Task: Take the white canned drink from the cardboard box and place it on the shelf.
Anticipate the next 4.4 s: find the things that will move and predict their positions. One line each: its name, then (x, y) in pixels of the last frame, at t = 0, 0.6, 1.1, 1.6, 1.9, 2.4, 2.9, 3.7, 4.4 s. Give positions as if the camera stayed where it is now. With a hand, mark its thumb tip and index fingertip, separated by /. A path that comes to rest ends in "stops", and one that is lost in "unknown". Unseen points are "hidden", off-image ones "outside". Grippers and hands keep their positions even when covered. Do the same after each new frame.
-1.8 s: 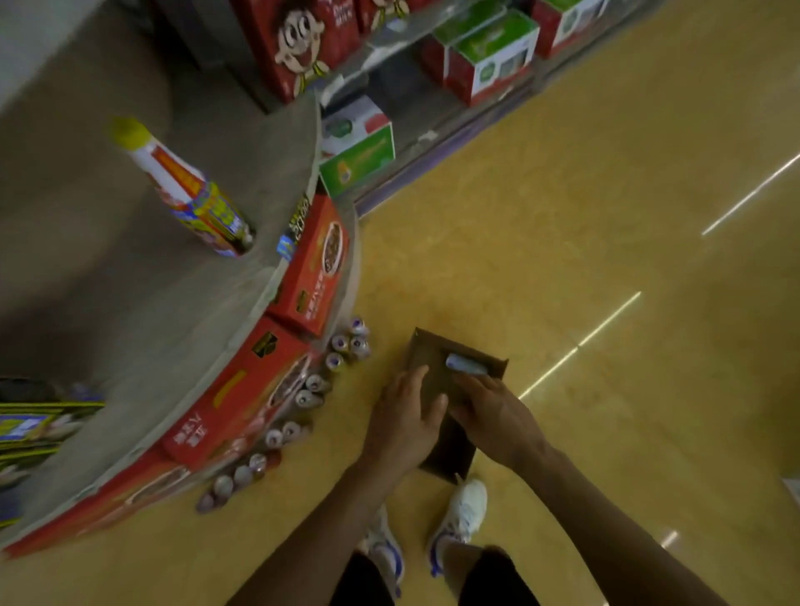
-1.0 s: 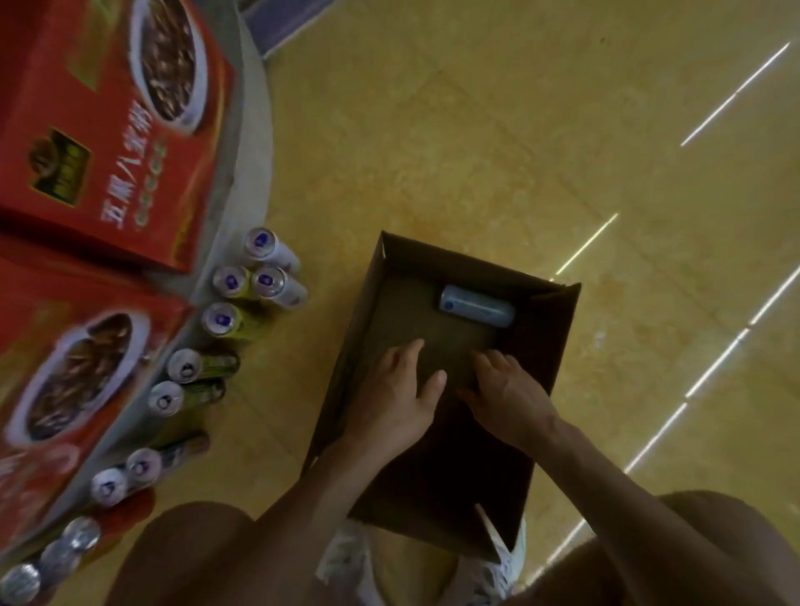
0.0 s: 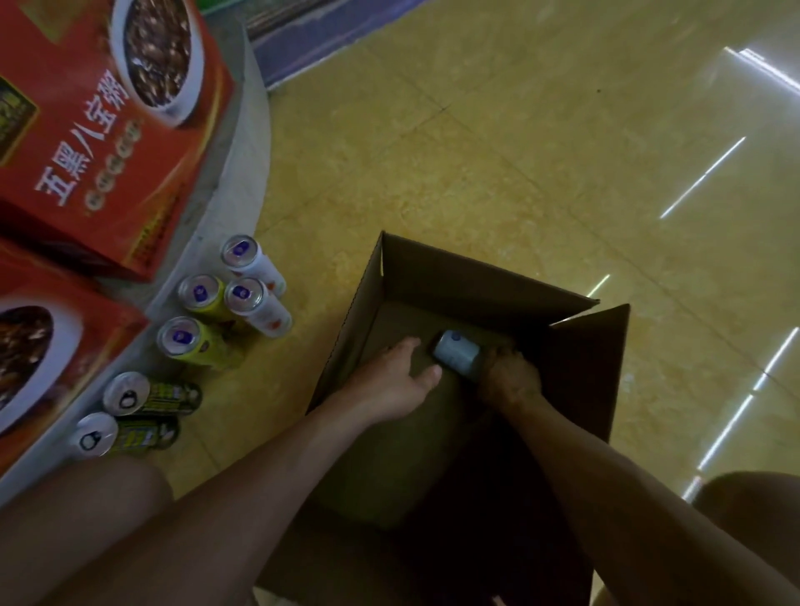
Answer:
pale blue RIO Light can: (470, 360) (453, 359) (420, 344) (433, 392) hidden hidden hidden hidden hidden
left hand: (442, 363)/(422, 330) (482, 350)/(451, 321) (442, 341)/(410, 297) (475, 398)/(410, 353) unknown
right hand: (476, 381)/(488, 352) (442, 381)/(442, 354) (413, 394)/(417, 356) (424, 475)/(435, 417) outside/(492, 567) unknown

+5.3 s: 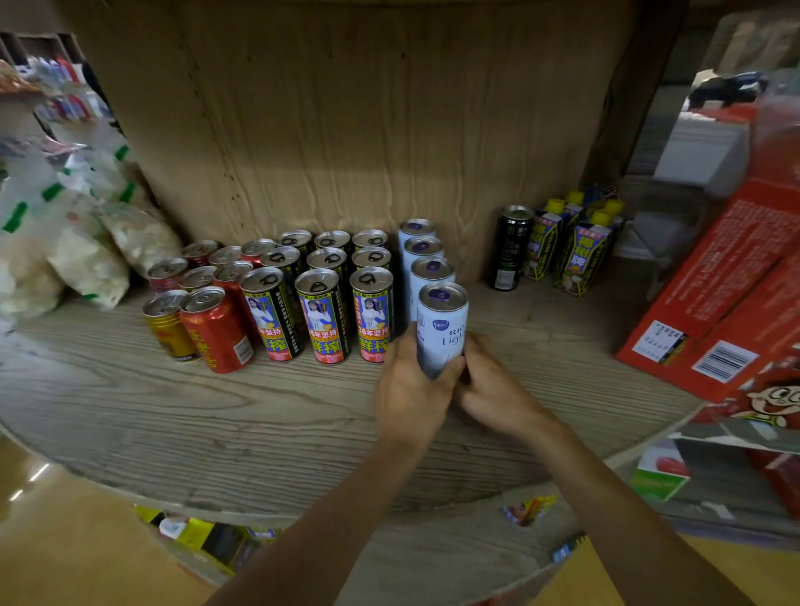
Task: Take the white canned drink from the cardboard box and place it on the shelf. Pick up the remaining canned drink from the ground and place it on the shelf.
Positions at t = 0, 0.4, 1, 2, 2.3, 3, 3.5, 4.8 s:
left hand: (463, 359)/(420, 323) (460, 366)/(420, 332) (446, 360)/(416, 334) (476, 508)/(470, 442) outside outside outside outside
right hand: (443, 378)/(436, 338) (438, 377)/(441, 332) (429, 379)/(445, 336) (474, 510)/(477, 470) outside outside outside outside

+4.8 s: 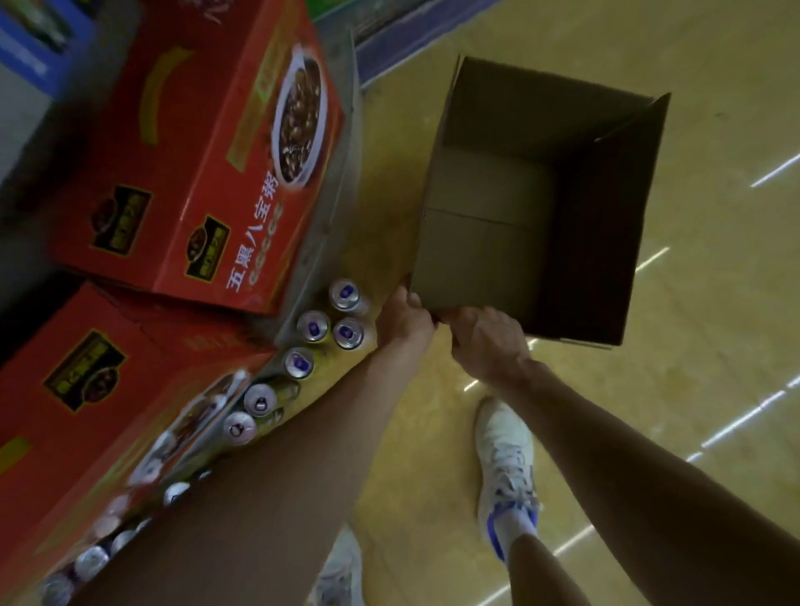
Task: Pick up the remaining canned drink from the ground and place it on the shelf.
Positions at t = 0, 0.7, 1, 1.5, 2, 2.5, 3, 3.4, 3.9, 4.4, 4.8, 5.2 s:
open brown cardboard box: (538, 206) (524, 145) (507, 158) stops
white and red RIO Light can: (351, 334) (351, 334) (351, 334) (351, 334) (357, 341) (337, 322) (319, 326) (319, 329) (339, 334) hidden hidden hidden
left hand: (412, 293)/(410, 284) (436, 241)/(410, 234) (386, 300)/(376, 285) (365, 349)/(333, 324) (375, 347)/(352, 323) (319, 290)/(310, 271) (331, 316)/(303, 281) (351, 306)/(302, 285) (376, 327)/(340, 292) unknown
right hand: (455, 329)/(442, 318) (462, 257)/(450, 244) (419, 312)/(406, 293) (374, 354)/(367, 319) (366, 360)/(363, 331) (340, 335)/(335, 305) (315, 348)/(303, 316) (334, 355)/(312, 335) (350, 376)/(340, 343) unknown

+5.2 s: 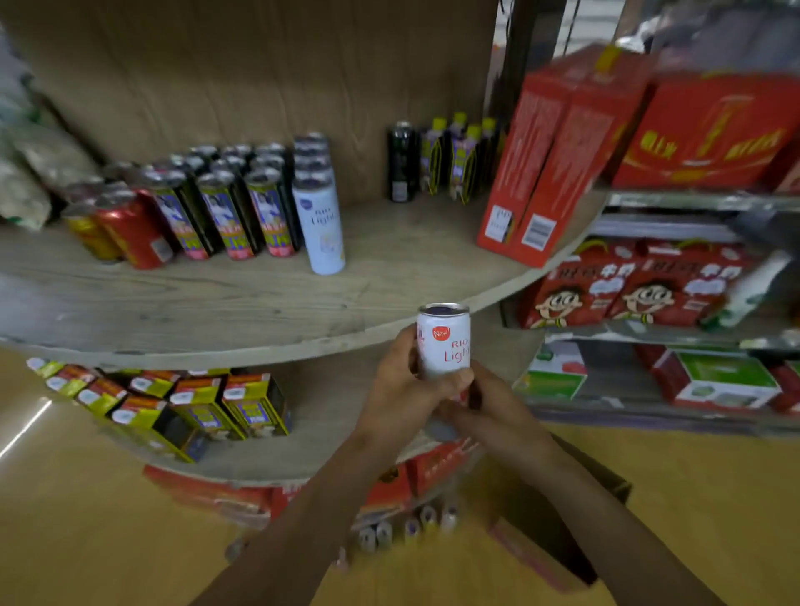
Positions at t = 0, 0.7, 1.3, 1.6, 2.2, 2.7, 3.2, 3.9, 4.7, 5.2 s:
white and red RIO Light can: (444, 369) (406, 232) (387, 192) (377, 177) (362, 165) (359, 161) (360, 157) (360, 154) hidden hidden
left hand: (470, 378)/(445, 336) (420, 247)/(399, 218) (393, 210)/(367, 177) (387, 199)/(360, 179) (370, 187)/(344, 176) (367, 180)/(338, 176) (367, 179)/(336, 177) (434, 246)/(407, 233) (476, 428)/(464, 415) (473, 510)/(461, 489)
right hand: (435, 403)/(433, 363) (395, 275)/(397, 243) (381, 228)/(381, 210) (369, 211)/(372, 196) (361, 197)/(369, 189) (359, 193)/(363, 188) (360, 193)/(369, 188) (420, 277)/(411, 261) (476, 453)/(465, 434) (471, 519)/(471, 503)

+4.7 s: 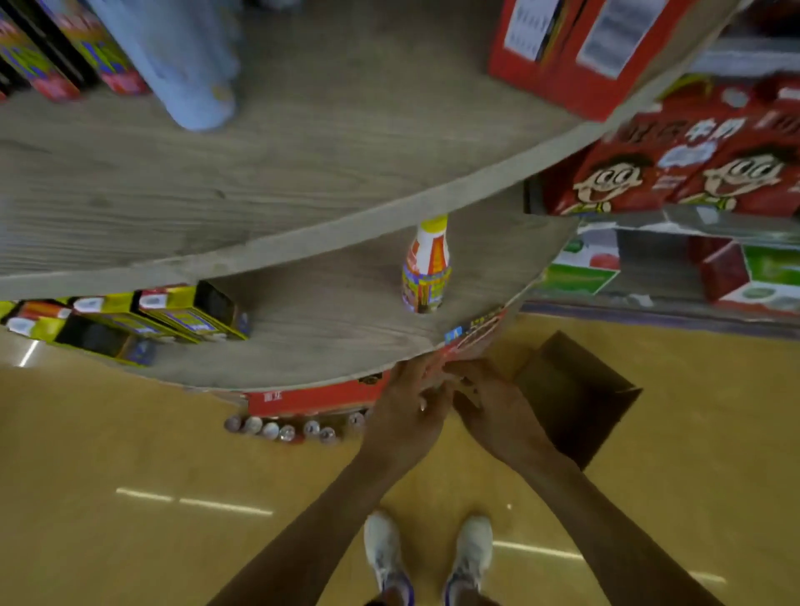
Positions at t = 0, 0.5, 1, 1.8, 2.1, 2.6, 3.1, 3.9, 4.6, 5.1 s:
white and red RIO Light can: (439, 406) (439, 406) (440, 406) (441, 407) (446, 407) (441, 402) (438, 399) (444, 435) (496, 416) (471, 331)
left hand: (454, 380)/(443, 353) (456, 427)/(446, 404) (440, 415)/(436, 398) (444, 409)/(445, 387) (452, 405)/(450, 385) (443, 400)/(442, 377) (445, 401)/(438, 381) (451, 439)/(445, 419) (509, 415)/(486, 380) (506, 331)/(471, 274)
right hand: (454, 399)/(442, 375) (454, 433)/(457, 416) (441, 425)/(447, 404) (438, 415)/(442, 398) (441, 415)/(443, 400) (437, 412)/(438, 394) (432, 414)/(434, 399) (440, 450)/(440, 443) (486, 443)/(479, 415) (452, 371)/(447, 313)

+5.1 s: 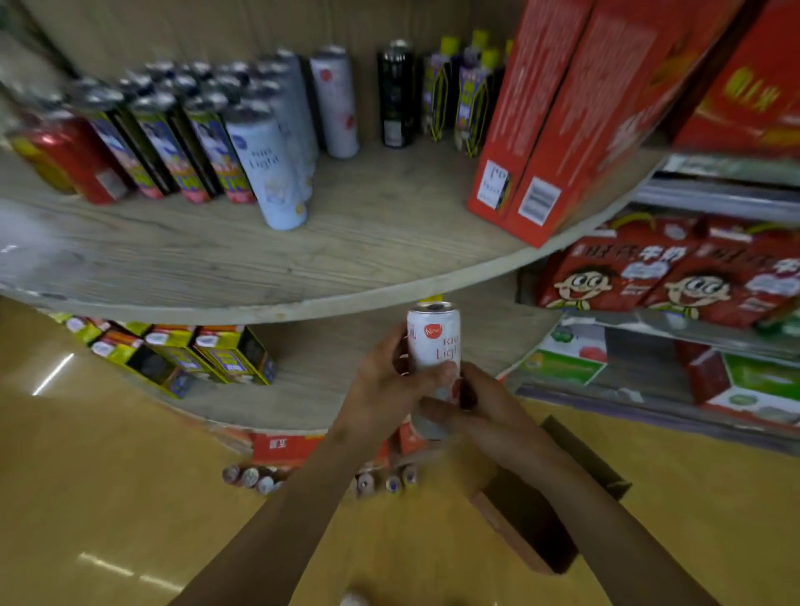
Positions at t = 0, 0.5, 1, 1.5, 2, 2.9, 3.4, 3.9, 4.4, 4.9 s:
white and red RIO Light can: (434, 369) (362, 272) (344, 201) (346, 149) (342, 118) (341, 109) (340, 110) (335, 118) (335, 118) hidden
left hand: (457, 373)/(440, 335) (381, 279)/(369, 233) (365, 214)/(350, 176) (364, 161)/(335, 119) (360, 126)/(323, 91) (357, 123)/(327, 94) (359, 127)/(325, 101) (378, 197)/(347, 163) (361, 332)/(365, 300) (400, 448)/(400, 434)
right hand: (422, 399)/(425, 361) (354, 308)/(366, 273) (329, 235)/(346, 205) (344, 192)/(345, 163) (349, 165)/(340, 140) (337, 151)/(338, 135) (340, 161)/(348, 135) (348, 218)/(357, 217) (370, 362)/(353, 345) (400, 473)/(395, 460)

